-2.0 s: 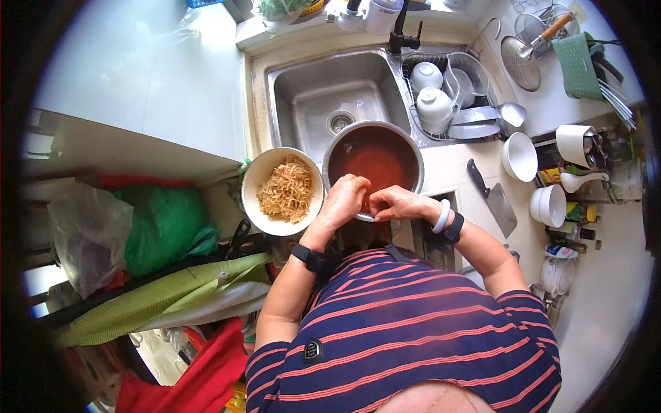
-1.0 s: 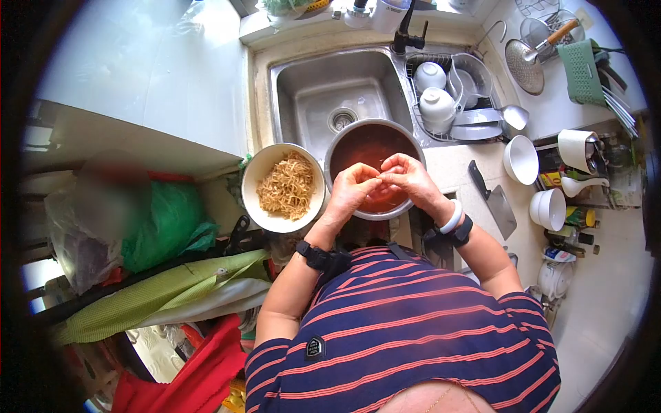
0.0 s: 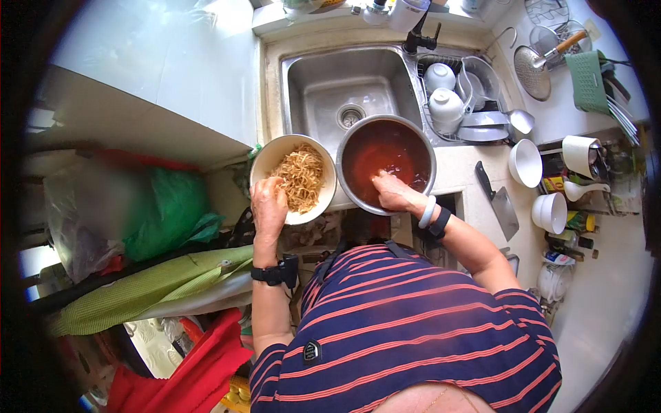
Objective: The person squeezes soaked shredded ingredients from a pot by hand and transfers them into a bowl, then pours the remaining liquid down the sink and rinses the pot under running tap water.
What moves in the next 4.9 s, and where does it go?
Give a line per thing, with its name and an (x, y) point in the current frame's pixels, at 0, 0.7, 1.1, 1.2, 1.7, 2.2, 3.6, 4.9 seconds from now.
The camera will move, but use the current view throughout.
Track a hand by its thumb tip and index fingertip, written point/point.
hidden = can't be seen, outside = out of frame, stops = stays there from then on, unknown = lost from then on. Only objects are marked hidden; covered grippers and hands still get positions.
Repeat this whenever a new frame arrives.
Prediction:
left hand: (279, 188)/(279, 178) (327, 183)/(327, 175) (353, 189)/(355, 185) (354, 192)/(357, 188) (389, 186)/(380, 180) (369, 176)/(361, 178) (296, 182)/(294, 170) (372, 164)/(373, 155)
right hand: (382, 187)/(376, 182) (368, 200)/(359, 196) (365, 199)/(366, 196) (367, 198)/(367, 196) (388, 171)/(385, 169) (390, 177)/(382, 171) (371, 193)/(365, 185) (402, 163)/(393, 148)

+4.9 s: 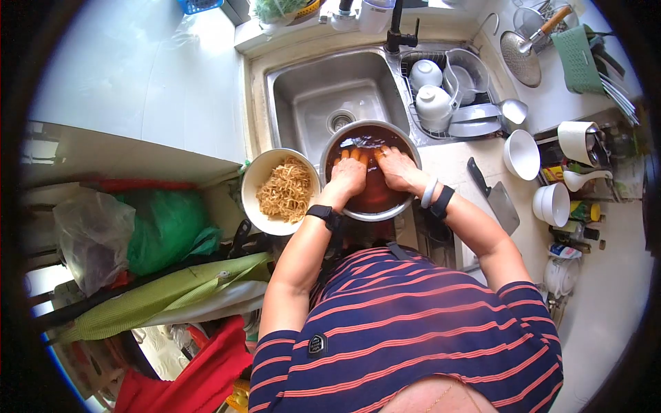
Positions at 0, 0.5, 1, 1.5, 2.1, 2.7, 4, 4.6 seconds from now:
left hand: (358, 170)/(360, 161) (360, 185)/(362, 178) (359, 205)/(359, 201) (361, 201)/(365, 201) (341, 185)/(348, 183) (336, 183)/(341, 181) (336, 193)/(338, 188) (353, 180)/(351, 180)
right hand: (388, 167)/(378, 152) (389, 183)/(386, 180) (378, 203)/(375, 200) (368, 209)/(363, 206) (364, 198)/(359, 195) (387, 172)/(379, 160) (345, 201)/(345, 199) (377, 163)/(364, 168)

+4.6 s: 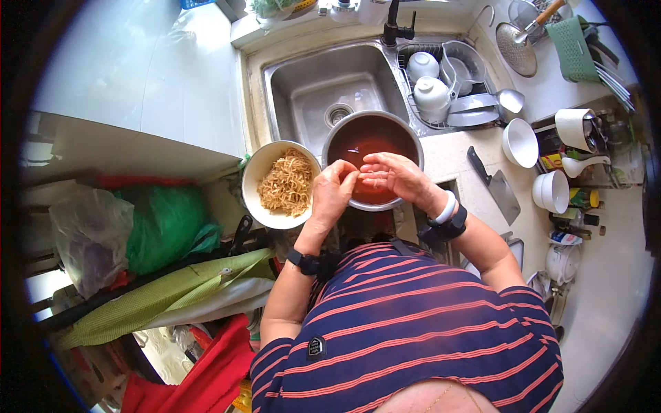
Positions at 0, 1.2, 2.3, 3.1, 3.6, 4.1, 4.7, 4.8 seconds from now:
left hand: (356, 169)/(355, 170) (369, 174)/(366, 171) (280, 190)/(277, 179) (313, 189)/(311, 178) (353, 198)/(351, 196) (356, 190)/(357, 188) (345, 179)/(340, 168) (339, 182)/(335, 174)
right hand: (380, 152)/(367, 157) (374, 160)/(364, 152) (376, 177)/(369, 166) (367, 194)/(356, 194) (362, 203)/(362, 199) (368, 182)/(365, 182) (386, 147)/(378, 133) (383, 145)/(376, 131)

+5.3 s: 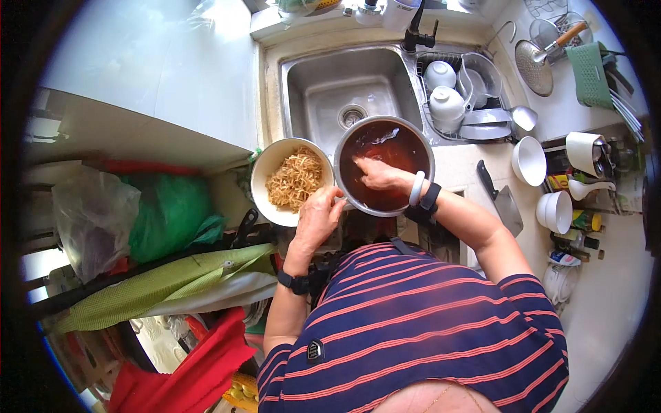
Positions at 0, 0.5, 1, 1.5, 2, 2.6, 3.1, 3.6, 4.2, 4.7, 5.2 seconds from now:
left hand: (342, 199)/(339, 193) (346, 202)/(343, 196) (360, 202)/(360, 194) (364, 200)/(365, 193) (373, 181)/(375, 178) (381, 175)/(379, 173) (379, 174)/(379, 169) (307, 180)/(308, 171) (316, 175)/(313, 177) (298, 186)/(298, 180) (308, 186)/(307, 180)
right hand: (363, 173)/(354, 160) (373, 202)/(362, 197) (386, 209)/(375, 203) (380, 204)/(375, 199) (394, 168)/(382, 171) (400, 162)/(383, 168) (398, 161)/(381, 166) (398, 153)/(381, 158) (394, 162)/(390, 150) (384, 178)/(375, 170) (381, 201)/(378, 201)

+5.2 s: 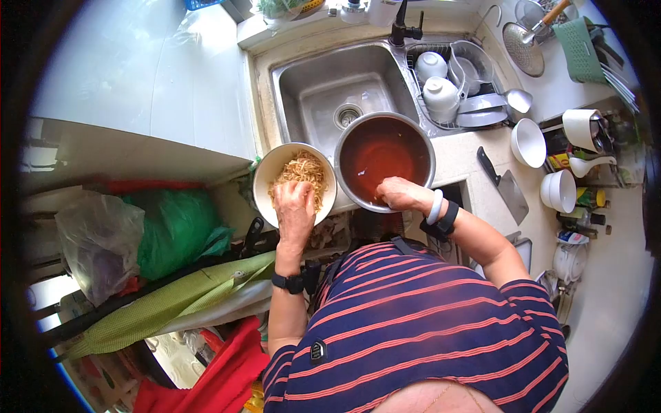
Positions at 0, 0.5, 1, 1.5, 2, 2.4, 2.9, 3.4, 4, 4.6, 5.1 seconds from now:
stainless steel pot: (384, 162) (384, 162) (384, 162) (384, 162) (384, 162) (384, 162) (384, 163) (386, 153) (385, 105) (395, 88) (389, 81)
left hand: (310, 190)/(309, 184) (326, 188)/(325, 181) (364, 191)/(363, 187) (365, 192)/(364, 189) (390, 185)/(383, 182) (330, 179)/(324, 182) (283, 202)/(279, 189) (277, 211)/(276, 200) (266, 211)/(262, 201) (276, 205)/(272, 196) (277, 206)/(273, 196)
right hand: (385, 197)/(382, 197) (396, 204)/(384, 202) (396, 203)/(384, 200) (393, 200)/(384, 195) (392, 177)/(386, 167) (400, 180)/(392, 173) (423, 165)/(425, 151) (423, 167)/(418, 165) (419, 113)/(411, 104) (426, 99)/(432, 85) (429, 98)/(432, 70)

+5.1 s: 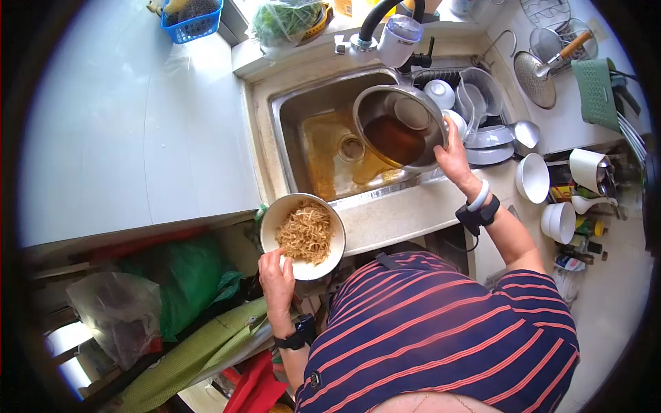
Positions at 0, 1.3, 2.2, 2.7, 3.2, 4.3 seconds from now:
stainless steel pot: (401, 128) (387, 142) (373, 119) (350, 143) stops
right hand: (440, 144)/(445, 112) (420, 157)/(414, 138) (397, 124)/(403, 108) (374, 157)/(373, 150) (435, 45)/(445, 43) (376, 142)/(379, 148)

